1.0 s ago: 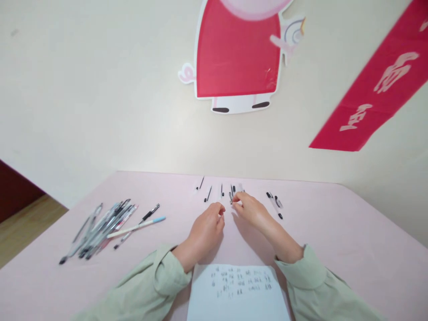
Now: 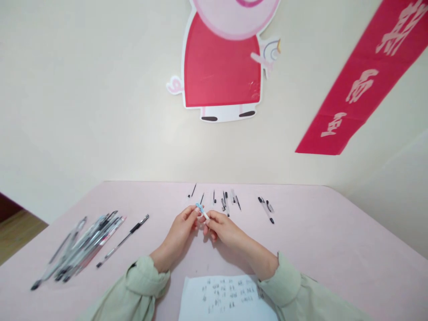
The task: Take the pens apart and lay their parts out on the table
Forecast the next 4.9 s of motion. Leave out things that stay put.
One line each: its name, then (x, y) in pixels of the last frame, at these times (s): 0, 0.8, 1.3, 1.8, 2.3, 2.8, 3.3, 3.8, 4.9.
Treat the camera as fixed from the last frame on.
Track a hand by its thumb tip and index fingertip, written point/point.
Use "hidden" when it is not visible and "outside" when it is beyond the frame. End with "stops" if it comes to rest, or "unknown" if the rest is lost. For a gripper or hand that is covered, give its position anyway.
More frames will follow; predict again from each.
white pen barrel: (207, 218) (215, 232) (215, 233) (211, 228) (209, 226) (205, 219) (203, 217) stops
light blue pen cap: (199, 207) (193, 210) (192, 217) (188, 218) (185, 218) (184, 218) (189, 219) (184, 218) (180, 215)
left hand: (202, 210)/(204, 213) (194, 208)/(197, 210) (205, 214)/(204, 217) (199, 209)/(206, 211) (199, 209)/(205, 209) (197, 208)/(204, 209) (193, 206)/(197, 207) (200, 211)/(201, 213) (196, 207)/(196, 211)

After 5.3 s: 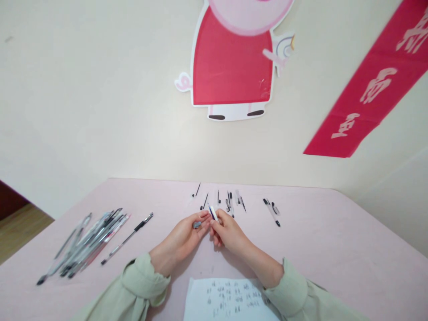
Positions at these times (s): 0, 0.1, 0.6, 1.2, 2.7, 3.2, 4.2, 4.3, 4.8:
white pen barrel: (215, 215) (212, 219) (196, 230) hidden (168, 206) stops
light blue pen cap: (197, 225) (199, 225) (187, 206) (178, 192) stops
thin black ink refill: (212, 214) (209, 218) (191, 218) (182, 192) (179, 195) stops
clear pen barrel with black grip: (126, 239) (126, 239) hidden hidden (139, 227) (198, 226) (202, 225) (202, 226) (209, 225)
clear pen cap with black clip: (149, 217) (149, 217) hidden hidden (148, 219) (188, 213) (198, 221) (198, 221) (186, 216)
left hand: (206, 218)/(206, 213) (206, 220)/(206, 214) (192, 207)/(194, 211) (177, 197)/(179, 188) (140, 229)/(142, 226) (198, 219)/(192, 223) (204, 221)/(212, 220) (204, 221)/(212, 220) (190, 212)/(194, 214)
right hand: (209, 221)/(211, 223) (210, 225)/(208, 225) (212, 220)/(204, 220) (212, 224)/(207, 228) (213, 227)/(206, 230) (203, 230)/(200, 233) (202, 222)/(201, 240) (201, 222)/(201, 240) (204, 226)/(208, 231)

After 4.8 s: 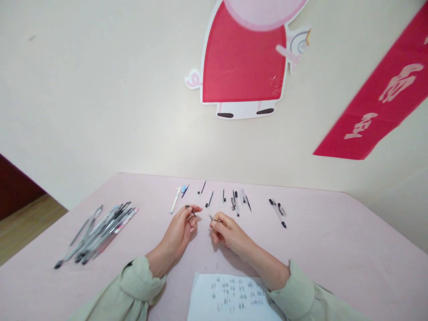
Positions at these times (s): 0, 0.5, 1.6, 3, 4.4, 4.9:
clear pen barrel with black grip: (216, 222) (221, 236) (211, 220) (209, 221) (210, 219) (213, 219)
clear pen cap with black clip: (193, 212) (189, 222) (188, 220) (187, 220) hidden hidden
thin black ink refill: hidden hidden hidden hidden (202, 213) (181, 217)
left hand: (197, 209)/(200, 211) (207, 216)/(209, 218) (205, 215)/(207, 213) (204, 212)/(208, 211) (203, 213)/(202, 213) (177, 206)/(178, 208)

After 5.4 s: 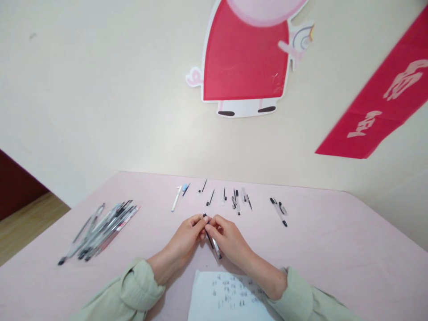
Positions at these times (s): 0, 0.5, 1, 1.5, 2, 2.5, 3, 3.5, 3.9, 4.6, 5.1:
clear pen barrel with black grip: (213, 239) (167, 201) (166, 211) (188, 258) (192, 247) (165, 202) (163, 204) stops
thin black ink refill: (209, 240) (195, 233) (196, 233) (199, 232) (196, 220) (171, 188) stops
left hand: (211, 217)/(209, 225) (175, 187)/(166, 192) (169, 196)/(166, 202) (199, 230)/(187, 242) (196, 217)/(190, 229) (168, 195)/(166, 195) (165, 197)/(166, 192) (164, 194)/(162, 190) (166, 194)/(164, 189) (128, 223)/(126, 222) (130, 219)/(127, 220)
right hand: (208, 225)/(211, 234) (211, 224)/(210, 235) (209, 242)/(207, 243) (210, 242)/(209, 242) (200, 244)/(202, 246) stops

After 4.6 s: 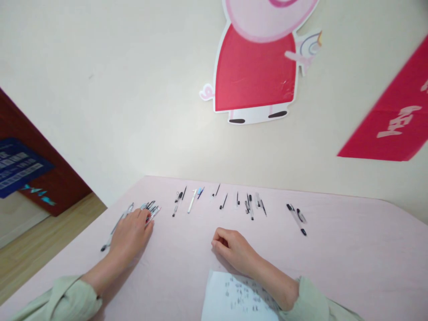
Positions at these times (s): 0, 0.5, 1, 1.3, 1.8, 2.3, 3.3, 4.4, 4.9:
translucent pen barrel: hidden hidden (181, 216) (229, 218) (229, 220) (233, 214) (232, 214) (231, 215) (236, 206)
left hand: (152, 220)/(150, 220) (153, 218)/(151, 218) (186, 219)/(182, 224) (236, 220)/(231, 228) (232, 221)/(232, 227) (228, 220)/(228, 228) (222, 213)/(221, 228) (223, 212)/(223, 229) (213, 205)/(216, 215)
right hand: (216, 244)/(216, 250) (216, 244)/(216, 250) (215, 238)/(215, 246) (231, 212)/(235, 222) (242, 203)/(241, 211) (248, 201)/(245, 208) stops

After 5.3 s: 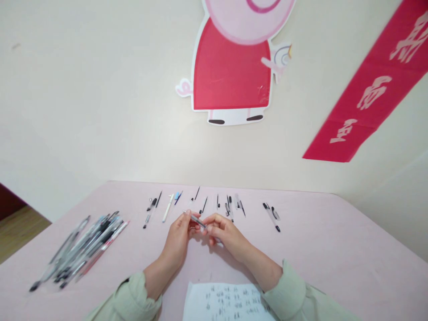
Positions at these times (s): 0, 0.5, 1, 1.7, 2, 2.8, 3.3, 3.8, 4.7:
translucent pen barrel: (199, 221) (192, 220) (192, 217) (195, 220) (195, 220) (193, 224) (201, 231) stops
thin black ink refill: (201, 223) (202, 229) (205, 224) (204, 221) (204, 222) (205, 234) (206, 231) (207, 228) hidden
left hand: (191, 211)/(199, 217) (185, 209)/(193, 216) (198, 215)/(200, 216) (205, 222)/(206, 228) (204, 220)/(206, 223) (202, 225)/(205, 228) (211, 235)/(215, 231) (216, 235)/(218, 230) (215, 235)/(217, 232)
right hand: (206, 229)/(204, 226) (211, 237)/(206, 237) (211, 231)/(209, 232) (208, 227)/(209, 231) (207, 229)/(209, 233) (211, 226)/(211, 225) (209, 243)/(204, 235) (212, 239)/(205, 234) (211, 239)/(206, 238)

